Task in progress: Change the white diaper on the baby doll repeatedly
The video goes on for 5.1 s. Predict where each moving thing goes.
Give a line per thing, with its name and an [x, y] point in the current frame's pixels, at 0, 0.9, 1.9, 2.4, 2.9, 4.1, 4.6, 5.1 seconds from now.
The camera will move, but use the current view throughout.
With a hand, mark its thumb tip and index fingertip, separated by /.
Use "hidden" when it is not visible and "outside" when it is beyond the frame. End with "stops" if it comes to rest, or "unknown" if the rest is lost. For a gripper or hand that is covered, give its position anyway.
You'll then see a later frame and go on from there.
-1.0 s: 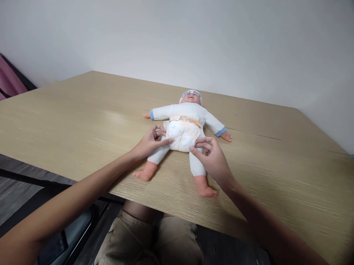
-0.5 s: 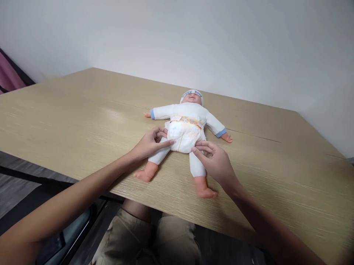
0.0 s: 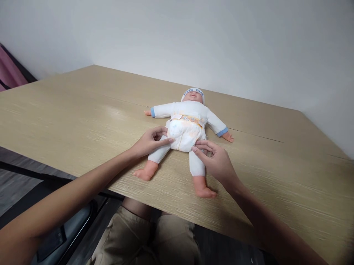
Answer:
baby doll in white outfit: [188, 122] [187, 122] outside outside outside outside outside outside
white diaper with orange print: [186, 135] [185, 133] [183, 211] outside outside outside outside outside
left hand: [175, 140]/[173, 135] [168, 117]/[163, 108] unknown
right hand: [192, 147]/[194, 145] [210, 127]/[217, 117] [191, 260]/[170, 222] [174, 234]/[163, 212] [170, 263]/[164, 252] outside outside outside

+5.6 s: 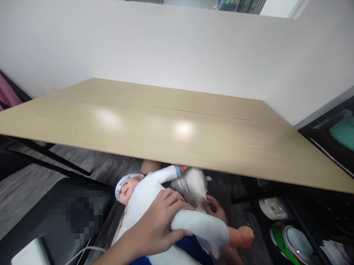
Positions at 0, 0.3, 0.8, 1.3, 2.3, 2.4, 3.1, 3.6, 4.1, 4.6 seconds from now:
baby doll in white outfit: [155, 212] [152, 213] [153, 210] [153, 212] [153, 217] [153, 217] [154, 218] [159, 216] [175, 226] [193, 174]
white diaper with orange print: [196, 199] [191, 188] [189, 184] [185, 187] [187, 196] [187, 196] [188, 195] [186, 170] stops
left hand: [191, 232]/[194, 211] [189, 235]/[194, 213] [191, 235]/[196, 216] [191, 234]/[195, 215] [193, 248]/[192, 225] [193, 248]/[192, 225] [195, 250]/[193, 227] [141, 233]/[150, 227] [138, 228]/[137, 204] [164, 153]/[166, 145]
right hand: [200, 193]/[197, 192] [192, 187]/[204, 181] [177, 180]/[182, 167] [176, 172]/[174, 165] [186, 176]/[186, 165] unknown

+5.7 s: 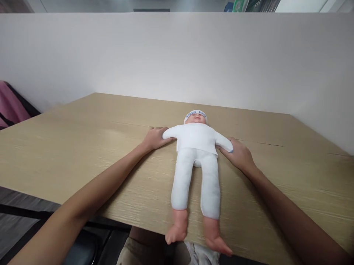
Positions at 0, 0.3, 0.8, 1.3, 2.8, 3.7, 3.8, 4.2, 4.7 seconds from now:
baby doll in white outfit: [197, 147] [198, 139] [198, 140] [196, 137] [195, 141] stops
white diaper with orange print: [204, 255] [204, 255] [204, 255] [204, 255] outside outside outside outside outside
left hand: [175, 137]/[169, 134] [177, 131]/[170, 125] [176, 132]/[170, 126] [169, 135]/[165, 121] outside outside outside outside outside
right hand: [219, 146]/[222, 142] [217, 138]/[221, 134] [217, 138]/[220, 135] [223, 146]/[227, 132] outside outside outside outside [172, 250]/[175, 212]

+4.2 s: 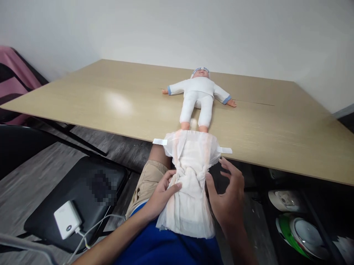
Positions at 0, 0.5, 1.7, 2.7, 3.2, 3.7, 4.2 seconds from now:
baby doll in white outfit: [199, 92] [199, 92] [199, 91] [204, 74] [198, 80] [198, 87] [198, 92]
white diaper with orange print: [190, 180] [182, 179] [188, 161] [193, 133] [195, 118] [195, 112] [195, 112]
left hand: [183, 181]/[180, 173] [175, 180]/[173, 168] [205, 108]/[216, 106] [217, 72]/[218, 63] [209, 86]/[210, 73] [186, 110]/[195, 101] [169, 120]/[184, 118]
right hand: [207, 172]/[217, 158] [180, 153]/[182, 137] [187, 141]/[182, 129] unknown

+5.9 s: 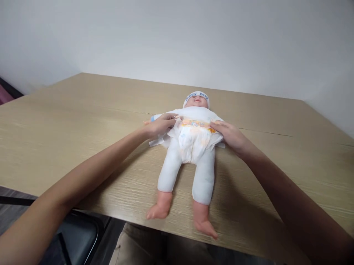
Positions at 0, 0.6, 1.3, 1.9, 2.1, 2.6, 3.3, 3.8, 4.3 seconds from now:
left hand: [184, 119]/[178, 126] [214, 126]/[212, 125] [216, 142]/[214, 131] [216, 146]/[214, 129] [215, 145]/[213, 129] [216, 144]/[215, 126] [169, 131]/[169, 129] [164, 135]/[153, 139] [188, 116]/[181, 128]
right hand: [208, 121]/[209, 129] [221, 143]/[223, 144] [216, 146]/[224, 150] [222, 135]/[228, 143] [209, 128]/[216, 135] [216, 148]/[207, 129] [214, 137]/[206, 127] [176, 133]/[178, 128] [177, 126]/[180, 113]

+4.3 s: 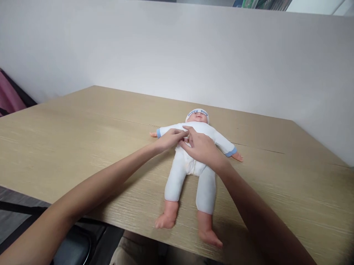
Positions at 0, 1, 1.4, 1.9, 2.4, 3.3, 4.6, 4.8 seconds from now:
left hand: [190, 132]/[184, 142] [184, 149]/[185, 145] [186, 174]/[177, 174] [188, 167]/[181, 168] [188, 169]/[182, 170] [190, 166]/[184, 162] [174, 145]/[173, 148] [175, 136]/[170, 126]
right hand: [180, 140]/[183, 128] [191, 154]/[188, 151] [200, 173]/[204, 180] [198, 174]/[197, 171] [197, 175]/[198, 173] [201, 169]/[201, 170] [222, 154]/[223, 152] [218, 144]/[225, 134]

